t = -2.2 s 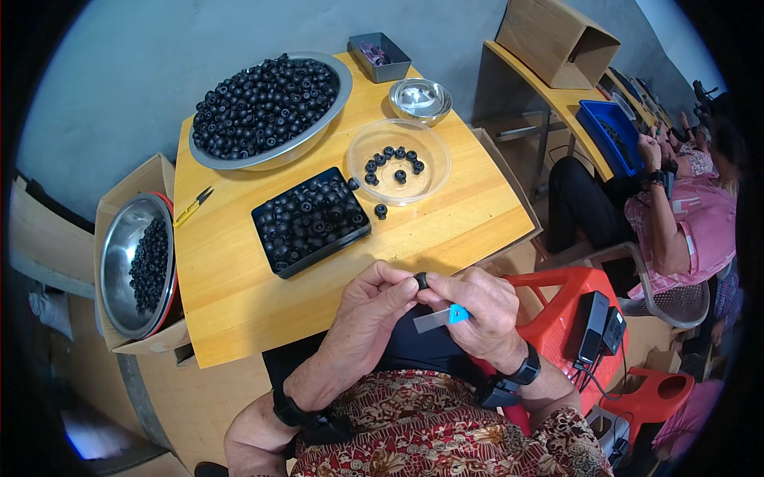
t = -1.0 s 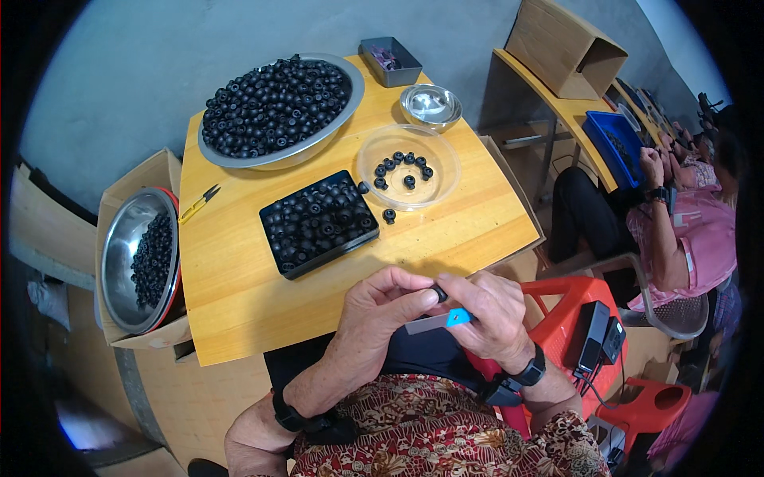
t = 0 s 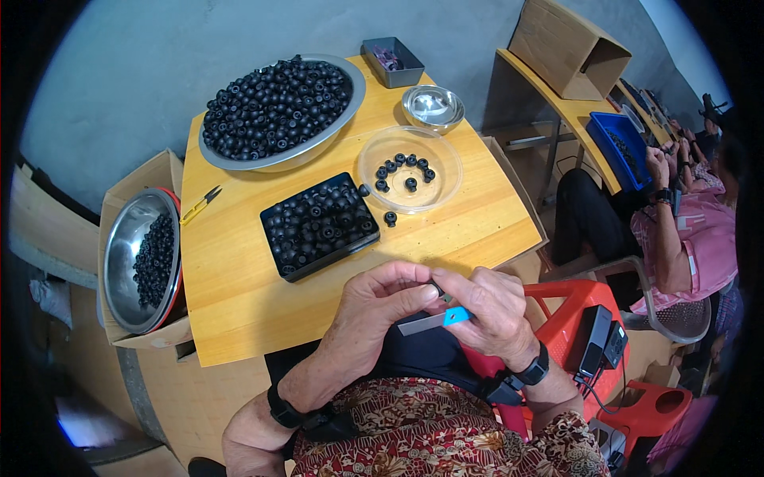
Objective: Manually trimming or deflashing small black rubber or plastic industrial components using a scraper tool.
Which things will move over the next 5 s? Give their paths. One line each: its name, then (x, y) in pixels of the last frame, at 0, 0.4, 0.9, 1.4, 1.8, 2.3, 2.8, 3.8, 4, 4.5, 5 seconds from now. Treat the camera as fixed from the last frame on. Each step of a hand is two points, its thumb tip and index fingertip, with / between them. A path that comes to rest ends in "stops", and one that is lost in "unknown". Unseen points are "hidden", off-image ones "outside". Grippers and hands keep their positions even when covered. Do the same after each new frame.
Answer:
blue-handled scraper knife: (451, 316) (452, 315) (458, 285) (448, 170) (455, 182) (458, 220) (450, 213) (454, 286) (447, 298) (444, 303) (444, 305)
small black rubber part: (436, 289) (437, 286) (442, 255) (436, 214) (432, 185) stops
small black rubber part: (364, 190) (364, 190) (364, 190) (364, 190) hidden hidden hidden (407, 261) (402, 272) (408, 277) (416, 282)
left hand: (430, 291)/(434, 275) (432, 290)/(434, 275) (415, 256)/(418, 243) (361, 205)/(352, 192) (360, 197)/(353, 187) (342, 177)/(340, 163) (365, 168)/(367, 161) (407, 269)/(407, 249) (406, 278)/(402, 252) (408, 279)/(392, 232) (417, 286)/(398, 221)
right hand: (436, 303)/(438, 274) (436, 299)/(439, 273) (439, 273)/(450, 244) (433, 175)/(445, 145) (442, 190)/(447, 163) (446, 224)/(442, 200) (437, 220)/(439, 205) (418, 282)/(413, 242) (413, 295)/(406, 256) (414, 295)/(411, 263) (419, 296)/(420, 271)

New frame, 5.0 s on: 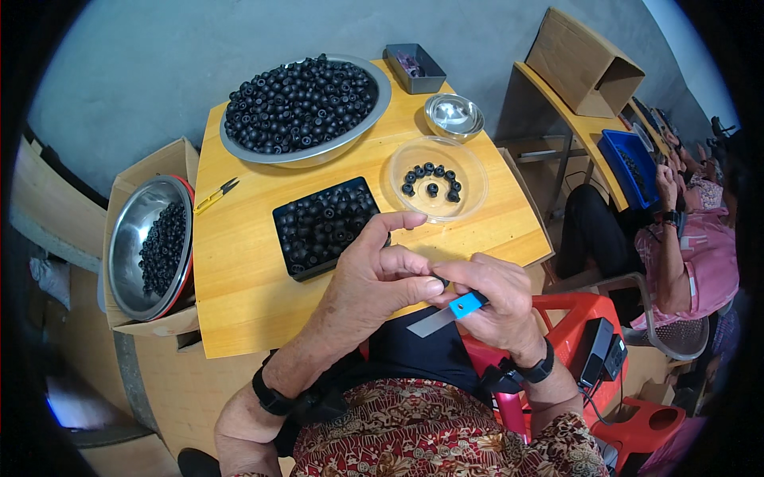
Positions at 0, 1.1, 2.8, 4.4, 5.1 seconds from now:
blue-handled scraper knife: (461, 306) (484, 217) (489, 242) (457, 312) (459, 309)
left hand: (436, 287)/(420, 224) (410, 237)/(410, 227) (416, 269)/(421, 251) (430, 280)/(423, 237) (432, 286)/(421, 243)
right hand: (436, 298)/(441, 273) (464, 214)/(466, 196) (467, 241)/(467, 227) (443, 296)/(443, 267) (440, 301)/(446, 274)

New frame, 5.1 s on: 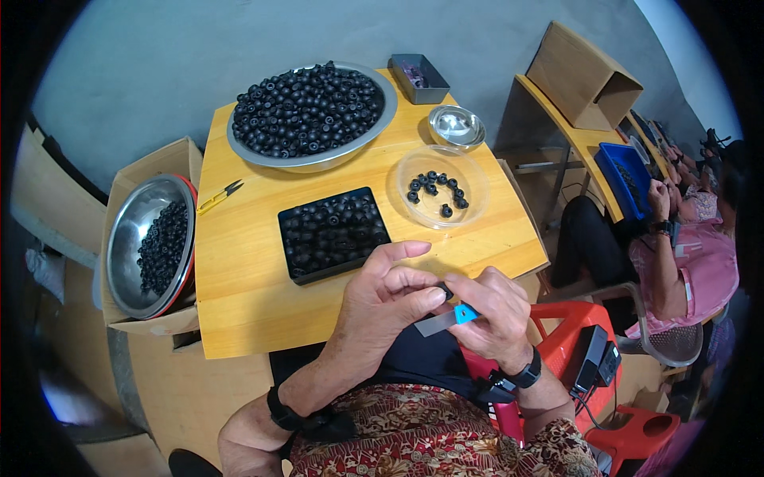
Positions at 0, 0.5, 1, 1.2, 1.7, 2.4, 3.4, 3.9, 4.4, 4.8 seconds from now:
blue-handled scraper knife: (461, 314) (488, 236) (478, 217) (459, 241) (435, 287) (444, 307) (448, 319) (455, 319) (463, 300) (464, 297)
small black rubber part: (443, 290) (475, 206) hidden hidden hidden hidden hidden hidden hidden hidden
small black rubber part: hidden hidden hidden hidden (408, 269) (421, 287) (428, 288) stops
left hand: (436, 291)/(424, 250) (333, 224)/(332, 198) (341, 244)/(343, 227) (346, 235)/(346, 217) (398, 275)/(396, 255) (414, 296)/(412, 251) (420, 294)/(424, 278) (418, 295)/(422, 278) (417, 299)/(418, 282) (416, 303)/(417, 285)
right hand: (442, 306)/(450, 280) (463, 224)/(480, 197) (460, 216)/(466, 184) (447, 244)/(444, 209) (421, 288)/(412, 261) (421, 310)/(419, 277) (426, 306)/(436, 279) (426, 308)/(435, 283) (438, 307)/(435, 278) (434, 307)/(435, 279)

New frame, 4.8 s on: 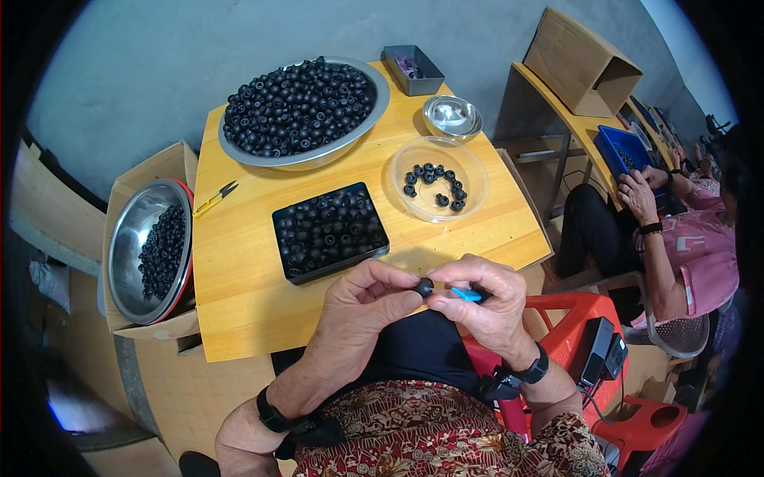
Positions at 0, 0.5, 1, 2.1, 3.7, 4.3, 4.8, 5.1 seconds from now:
blue-handled scraper knife: (462, 293) (457, 300) (444, 319) (442, 294) (454, 297) (454, 286) (456, 304) (442, 303)
left hand: (413, 301)/(413, 282) (405, 287)/(412, 270) (410, 287)/(421, 273) (409, 288)/(416, 277) (417, 289)/(422, 279) (420, 293)/(429, 285) (434, 286)/(440, 274) (424, 284)/(430, 275)
right hand: (432, 305)/(432, 276) (427, 301)/(427, 274) (431, 304)/(431, 275) (450, 302)/(447, 277) (455, 307)/(459, 272) (455, 300)/(459, 267) (442, 309)/(451, 276) (437, 305)/(444, 275)

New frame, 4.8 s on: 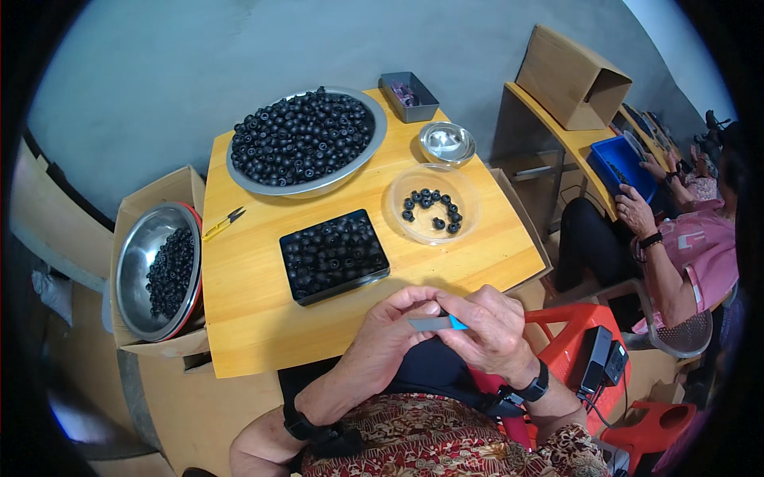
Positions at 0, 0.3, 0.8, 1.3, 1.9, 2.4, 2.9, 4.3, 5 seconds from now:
blue-handled scraper knife: (451, 322) (439, 322) (428, 309) (460, 210) (427, 290) (430, 312) (439, 316) (443, 331) (448, 329)
small black rubber part: (430, 310) (429, 308) (418, 294) hidden hidden hidden hidden hidden hidden
small black rubber part: hidden hidden hidden hidden (386, 276) (404, 298) (413, 297) (426, 301) (430, 304)
left hand: (430, 306)/(436, 296) (421, 304)/(426, 297) (403, 290)/(407, 288) (363, 272)/(366, 250) (387, 283)/(383, 271) (399, 304)/(395, 276) (403, 302)/(410, 281) (418, 304)/(423, 289) (421, 308)/(425, 293)
right hand: (439, 328)/(445, 297) (434, 324)/(439, 296) (424, 310)/(426, 280) (443, 214)/(455, 181) (413, 292)/(398, 263) (412, 319)/(400, 283) (421, 313)/(415, 282) (427, 317)/(431, 287) (426, 318)/(433, 291)

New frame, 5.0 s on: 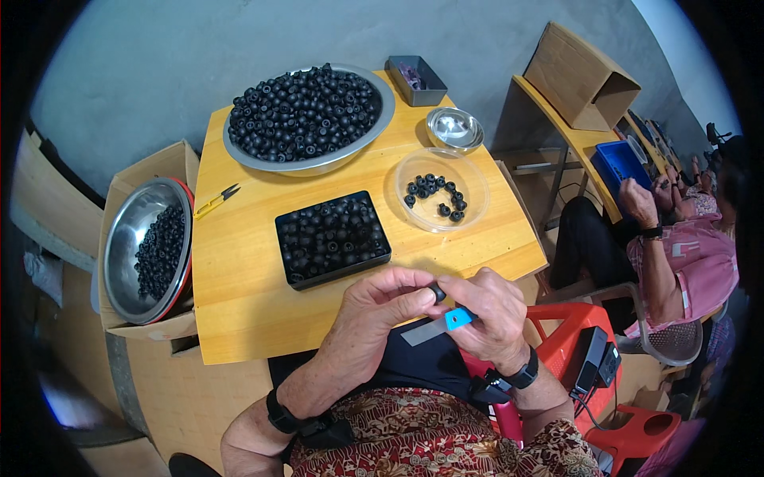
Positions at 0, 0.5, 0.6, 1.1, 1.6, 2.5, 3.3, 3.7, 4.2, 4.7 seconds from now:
blue-handled scraper knife: (454, 320) (446, 316) (447, 312) (471, 201) (464, 230) (440, 275) (443, 293) (459, 314) (471, 328) (485, 310)
small black rubber part: (436, 292) (432, 288) (433, 284) (462, 179) hidden hidden hidden hidden hidden hidden
small black rubber part: hidden hidden hidden hidden hidden (399, 263) (413, 280) (431, 283) (448, 293) (448, 300)
left hand: (427, 296)/(431, 281) (422, 289)/(426, 275) (420, 286)/(427, 272) (298, 250)/(300, 232) (315, 244)/(315, 233) (392, 274)/(393, 257) (403, 283)/(401, 258) (424, 289)/(430, 268) (439, 301)/(445, 281) (434, 303)/(443, 289)
right hand: (430, 307)/(441, 278) (427, 303)/(436, 275) (428, 299)/(437, 270) (456, 201)/(468, 172) (454, 228)/(452, 201) (410, 278)/(407, 249) (420, 302)/(413, 265) (440, 302)/(443, 278) (448, 313)/(460, 289) (474, 315)/(488, 286)

